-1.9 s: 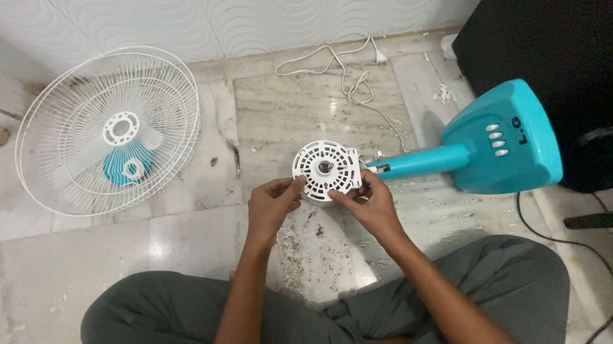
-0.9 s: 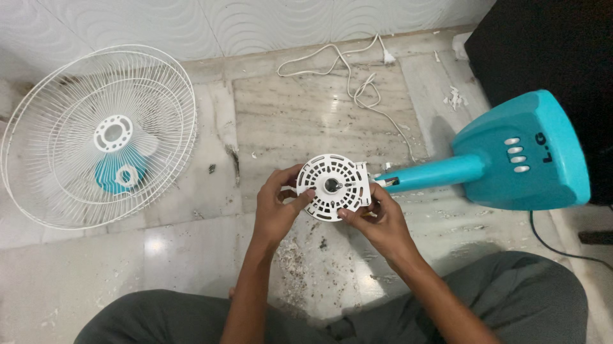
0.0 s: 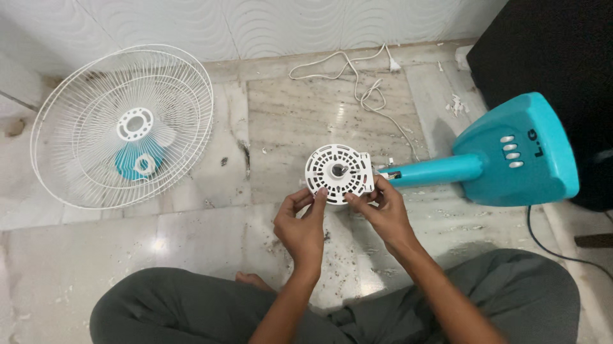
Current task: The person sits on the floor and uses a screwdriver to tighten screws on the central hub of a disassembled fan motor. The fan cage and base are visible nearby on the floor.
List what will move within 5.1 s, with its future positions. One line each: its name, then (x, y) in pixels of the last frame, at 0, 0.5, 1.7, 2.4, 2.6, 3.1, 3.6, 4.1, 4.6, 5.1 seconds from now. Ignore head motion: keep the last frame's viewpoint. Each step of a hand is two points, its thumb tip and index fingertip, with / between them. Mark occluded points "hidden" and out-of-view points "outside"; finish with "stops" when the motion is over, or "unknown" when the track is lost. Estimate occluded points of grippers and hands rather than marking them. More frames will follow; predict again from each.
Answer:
left hand: (321, 190)/(311, 189) (321, 190)/(310, 188) (328, 191)/(308, 179) (324, 192)/(315, 154) (325, 177)/(317, 151) (324, 162)/(317, 156) (322, 161)/(320, 155) (320, 158)/(319, 154) (328, 173)/(325, 153) (325, 176)/(321, 159)
right hand: (348, 200)/(354, 186) (349, 198)/(354, 185) (354, 197)/(356, 179) (355, 196)/(356, 188) (354, 196)/(368, 192) (354, 199)/(372, 185) (353, 199)/(371, 183) (355, 198)/(369, 183) stops

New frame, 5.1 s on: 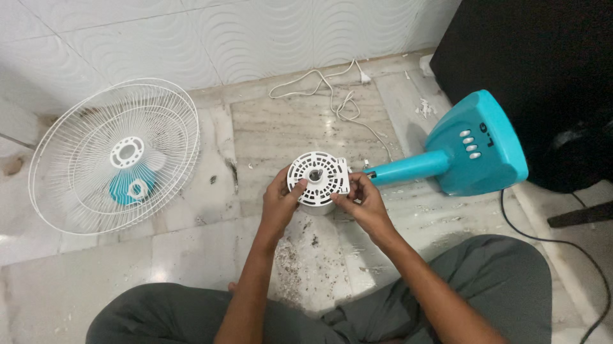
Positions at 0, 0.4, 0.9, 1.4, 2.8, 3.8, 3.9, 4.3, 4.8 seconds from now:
teal fan stand with motor: (428, 163) (429, 164) (428, 163) (425, 163) (422, 159) (420, 159) (420, 157) stops
yellow-handled screwdriver: hidden hidden hidden (354, 217) (330, 196) (322, 165) (321, 166) (318, 168) (316, 167)
left hand: (303, 182)/(299, 167) (302, 178)/(296, 165) (302, 178)/(294, 165) (282, 183)/(289, 164) (292, 180)/(297, 164) (303, 168)/(299, 155) stops
right hand: (332, 196)/(342, 184) (343, 198)/(345, 179) (342, 205)/(355, 173) (358, 223)/(364, 216) (317, 200)/(320, 192) (306, 159)/(313, 158) (307, 161)/(313, 158) (303, 163)/(309, 160) (300, 163)/(306, 160)

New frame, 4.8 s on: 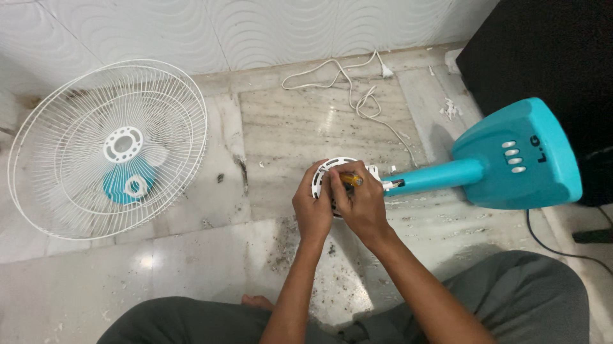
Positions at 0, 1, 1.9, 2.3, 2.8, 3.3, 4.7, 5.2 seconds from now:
white slotted motor cover: (334, 183) (342, 187) (343, 186) (343, 186) (345, 186) (349, 185) (345, 185) (344, 178)
teal fan stand with motor: (462, 172) (466, 176) (464, 175) (464, 176) (467, 177) (475, 177) (462, 171) (462, 176)
yellow-handled screwdriver: (350, 179) (399, 187) (418, 186) (414, 205) (409, 197) (441, 194) (416, 197) (410, 202)
left hand: (327, 174)/(325, 162) (326, 174)/(325, 164) (326, 173)/(324, 162) (328, 173)/(326, 162) (329, 173)/(327, 163) (341, 188)/(316, 153) (365, 209)/(320, 164) (363, 209)/(320, 156)
right hand: (332, 173)/(338, 170) (385, 180)/(392, 177) (409, 177)/(410, 176) (405, 198)/(403, 198) (397, 191)/(400, 190) (444, 185)/(438, 187) (417, 178)/(413, 183) (418, 180)/(413, 188)

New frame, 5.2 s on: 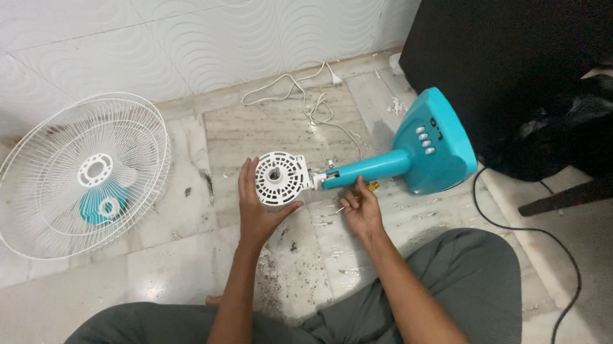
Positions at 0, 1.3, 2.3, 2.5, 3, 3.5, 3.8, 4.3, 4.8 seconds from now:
yellow-handled screwdriver: (358, 196) (320, 180) (319, 178) (318, 178) (317, 178) (321, 174) (313, 172) stops
left hand: (303, 204)/(254, 160) (297, 209)/(260, 165) (294, 215)/(266, 168) (293, 214)/(266, 169) (293, 214)/(266, 170) (288, 214)/(261, 162) (288, 213)/(265, 164) (286, 218)/(257, 156) (287, 214)/(261, 160)
right hand: (362, 175)/(360, 183) (302, 199)/(309, 157) (299, 210)/(311, 159) (298, 209)/(310, 159) (284, 211)/(308, 157) (300, 202)/(303, 154) (298, 206)/(296, 156) (294, 216)/(295, 158) (293, 207)/(294, 157)

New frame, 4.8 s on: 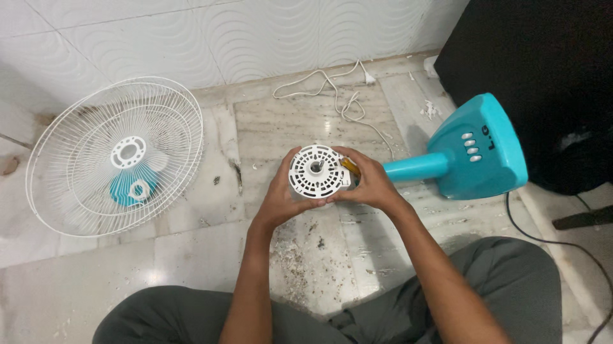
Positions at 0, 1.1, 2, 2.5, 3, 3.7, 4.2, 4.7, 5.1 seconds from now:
teal fan stand with motor: (429, 166) (428, 168) (422, 158) (429, 165) (430, 157) (433, 153) (438, 155) stops
yellow-handled screwdriver: (351, 167) hidden hidden hidden hidden hidden hidden (380, 202) (380, 202)
left hand: (324, 205)/(299, 148) (330, 206)/(296, 150) (325, 189)/(293, 156) (331, 210)/(299, 159) (337, 221)/(313, 163) (340, 208)/(308, 165) (340, 213)/(311, 163) (342, 216)/(305, 159) (343, 210)/(304, 159)
right hand: (329, 199)/(333, 147) (317, 207)/(336, 142) (297, 194)/(311, 141) (305, 205)/(308, 147) (314, 210)/(315, 154) (309, 207)/(316, 152) (310, 212)/(329, 148) (411, 191)/(413, 156) (391, 188)/(387, 162)

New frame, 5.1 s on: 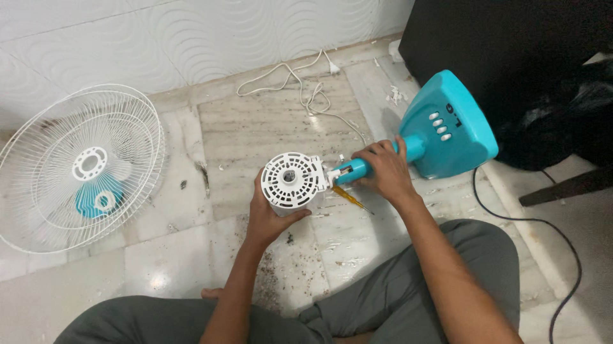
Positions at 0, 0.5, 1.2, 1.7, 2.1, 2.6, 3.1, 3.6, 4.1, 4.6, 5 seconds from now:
yellow-handled screwdriver: (352, 199) (352, 199) (352, 199) hidden hidden hidden hidden (347, 200) (337, 207) (351, 216) (342, 219)
left hand: (310, 212)/(268, 164) (311, 211)/(269, 163) (311, 210)/(269, 163) (255, 212)/(236, 168) (194, 200)/(184, 197) (187, 186)/(181, 179) (223, 184)/(225, 183) (229, 185)/(229, 183) (220, 171)/(221, 170) (272, 187)/(278, 190) (301, 205)/(300, 208)
right hand: (359, 185)/(354, 159) (358, 190)/(354, 162) (346, 187)/(344, 153) (342, 180)/(336, 157) (336, 176)/(333, 164) (338, 175)/(336, 164) (339, 173)/(336, 161) (350, 202)/(353, 193) (338, 213)/(344, 206) (330, 210)/(329, 198) (314, 209)/(309, 197)

